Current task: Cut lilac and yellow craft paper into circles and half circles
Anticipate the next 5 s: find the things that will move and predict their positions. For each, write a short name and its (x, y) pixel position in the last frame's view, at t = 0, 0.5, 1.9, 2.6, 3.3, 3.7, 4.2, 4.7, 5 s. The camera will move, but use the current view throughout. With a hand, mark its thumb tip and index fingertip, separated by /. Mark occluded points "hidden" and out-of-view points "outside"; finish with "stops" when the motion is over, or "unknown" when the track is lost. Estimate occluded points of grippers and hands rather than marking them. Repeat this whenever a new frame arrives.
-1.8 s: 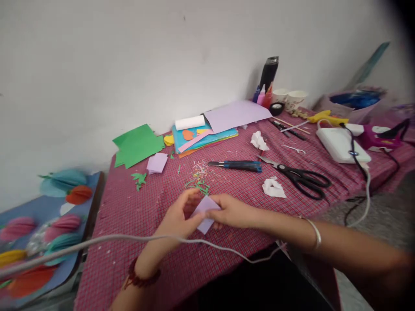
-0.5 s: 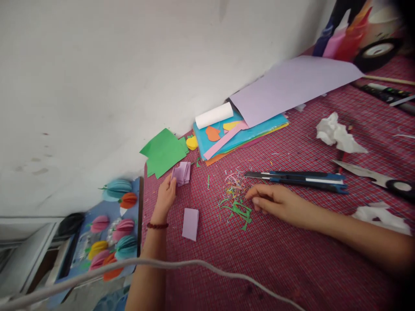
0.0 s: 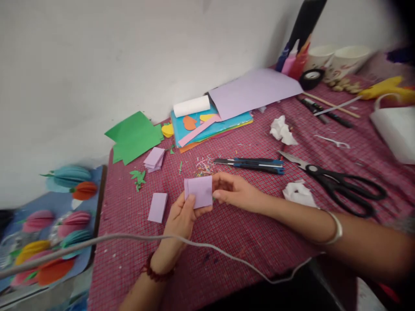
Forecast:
folded lilac paper piece: (198, 192) (205, 199) (162, 208) (162, 208) hidden hidden hidden hidden hidden
folded lilac paper piece: hidden hidden hidden (194, 233) (153, 215) hidden hidden hidden hidden
folded lilac paper piece: hidden hidden hidden (179, 225) (117, 234) (140, 234) (159, 207) stops
left hand: (194, 193)/(199, 187) (204, 205)/(208, 194) (147, 154)/(146, 146) (186, 230)/(186, 209) (96, 221)/(127, 209) (131, 218)/(135, 209) (141, 220)/(150, 216) (134, 222)/(143, 221) (131, 222)/(140, 223)
right hand: (212, 193)/(212, 189) (210, 198)/(215, 200) (218, 189)/(213, 195) (193, 223)/(200, 222) (151, 213)/(154, 212) (122, 223)/(122, 218) (167, 175)/(167, 174) (146, 156)/(149, 156) (154, 167)/(148, 160)

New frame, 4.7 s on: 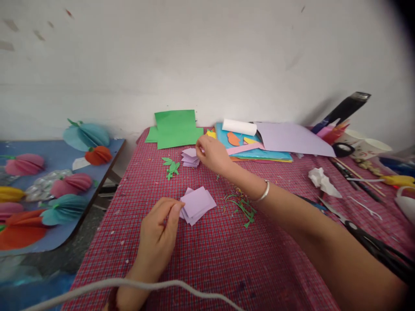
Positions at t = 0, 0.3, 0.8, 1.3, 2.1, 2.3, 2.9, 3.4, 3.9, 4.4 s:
folded lilac paper piece: hidden (191, 154) (186, 188) (194, 197) (194, 197) (194, 197) hidden hidden hidden hidden
folded lilac paper piece: hidden hidden hidden (192, 157) (189, 145) (187, 153) (189, 188) (193, 190) stops
left hand: (180, 206)/(187, 210) (180, 205)/(186, 211) (184, 209)/(156, 178) (178, 201)/(175, 188) (170, 200)/(171, 193) (170, 199)/(141, 174) (201, 190)/(180, 167) (183, 184)/(181, 167) (188, 185)/(185, 171) (191, 186)/(186, 172)
right hand: (198, 146)/(197, 148) (194, 161)/(190, 151) (186, 177)/(190, 181) (202, 157)/(186, 150) (195, 146)/(190, 150) (197, 156)/(194, 163) (203, 201)/(190, 190) (200, 199)/(188, 189) (199, 202)/(191, 192) (201, 199)/(198, 202)

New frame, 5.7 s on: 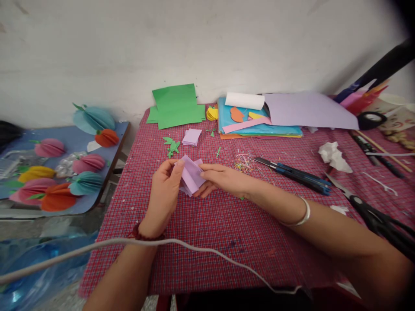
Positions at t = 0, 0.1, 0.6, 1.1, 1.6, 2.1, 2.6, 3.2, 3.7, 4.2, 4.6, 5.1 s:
stack of folded lilac paper: (187, 189) (187, 189) (187, 189) (200, 178) (200, 173) (201, 172) (201, 178) (205, 169) (236, 187) (241, 206) (235, 213) (236, 214)
folded lilac paper piece: (192, 174) (192, 175) (189, 155) (201, 174) hidden hidden hidden hidden hidden hidden hidden hidden
left hand: (184, 161)/(185, 167) (185, 161)/(184, 171) (150, 152)/(161, 157) (205, 190)/(197, 161) (190, 185)/(198, 170) (190, 184)/(196, 168) (190, 194)/(199, 169) (193, 176)/(201, 166) (221, 198)/(216, 168) (239, 227)/(242, 195) (226, 222)/(230, 205) (236, 222)/(232, 209)
right hand: (198, 176)/(188, 177) (195, 176)/(190, 181) (201, 157)/(188, 152) (211, 168)/(197, 162) (226, 182)/(212, 179) (229, 195)/(216, 192) (230, 194)/(217, 192) (230, 179)/(224, 191) (233, 182)/(230, 180) (250, 212)/(239, 202) (250, 226)/(237, 205) (250, 219)/(248, 213)

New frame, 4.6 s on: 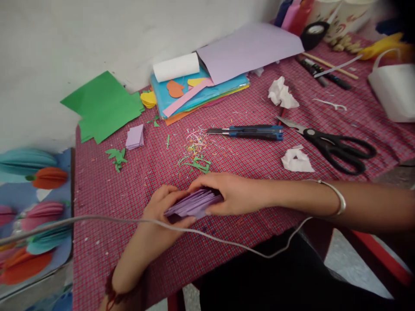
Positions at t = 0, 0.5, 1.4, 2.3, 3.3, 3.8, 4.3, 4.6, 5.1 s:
stack of folded lilac paper: (194, 204) (196, 203) (193, 197) (195, 198) (190, 198) (196, 190) (191, 194) (195, 194) (196, 204)
left hand: (191, 215)/(190, 196) (199, 211)/(192, 200) (189, 204)/(162, 172) (186, 201)/(191, 195) (186, 197)/(183, 197) (178, 193)/(196, 207) (179, 199)/(181, 194) (190, 198)/(192, 198) (177, 199)/(178, 198)
right hand: (208, 211)/(189, 196) (208, 204)/(205, 197) (210, 194)/(208, 197) (210, 192)/(205, 195) (198, 181)/(205, 194) (200, 182)/(207, 184) (203, 190)/(207, 193) (205, 194)/(207, 193) (204, 207)/(206, 210)

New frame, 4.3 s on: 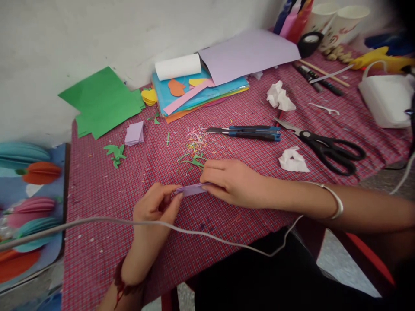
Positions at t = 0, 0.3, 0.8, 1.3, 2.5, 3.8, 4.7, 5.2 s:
stack of folded lilac paper: (191, 189) (195, 190) (196, 200) (193, 188) (190, 201) (193, 171) (192, 168) (189, 187)
left hand: (179, 194)/(181, 189) (189, 195)/(191, 194) (177, 194)/(178, 193) (193, 202)/(194, 199) (191, 203)/(193, 204) (186, 199)/(193, 179) (186, 200)/(190, 180) (184, 198)/(173, 173)
right hand: (204, 185)/(207, 189) (204, 190)/(206, 190) (203, 203)/(205, 206) (198, 195)/(196, 193) (202, 196)/(204, 199) (198, 177)/(202, 178) (198, 174)/(199, 173) (200, 187)/(206, 190)

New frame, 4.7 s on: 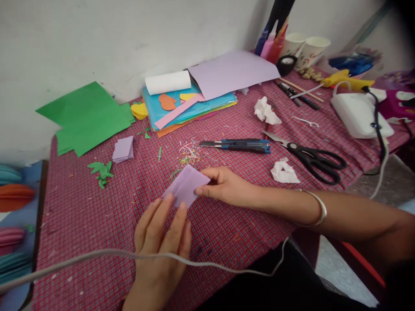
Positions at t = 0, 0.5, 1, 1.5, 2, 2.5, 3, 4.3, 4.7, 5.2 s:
stack of folded lilac paper: (187, 187) (184, 208) (187, 216) (188, 216) (193, 221) (187, 223) (188, 230) (187, 228) stops
left hand: (182, 222)/(185, 204) (179, 221)/(167, 194) (183, 222)/(182, 229) (176, 228)/(185, 219) (207, 245)/(196, 221) (169, 216)/(191, 218) (180, 222)/(191, 242) (176, 219)/(197, 224) (159, 217)/(193, 223) (173, 218)/(194, 225)
right hand: (194, 193)/(194, 192) (196, 207)/(202, 209) (196, 220)/(200, 216) (193, 221)/(198, 220) (190, 219)/(203, 220) (192, 225)/(195, 224) (193, 230)/(202, 229) (193, 229)/(200, 228) stops

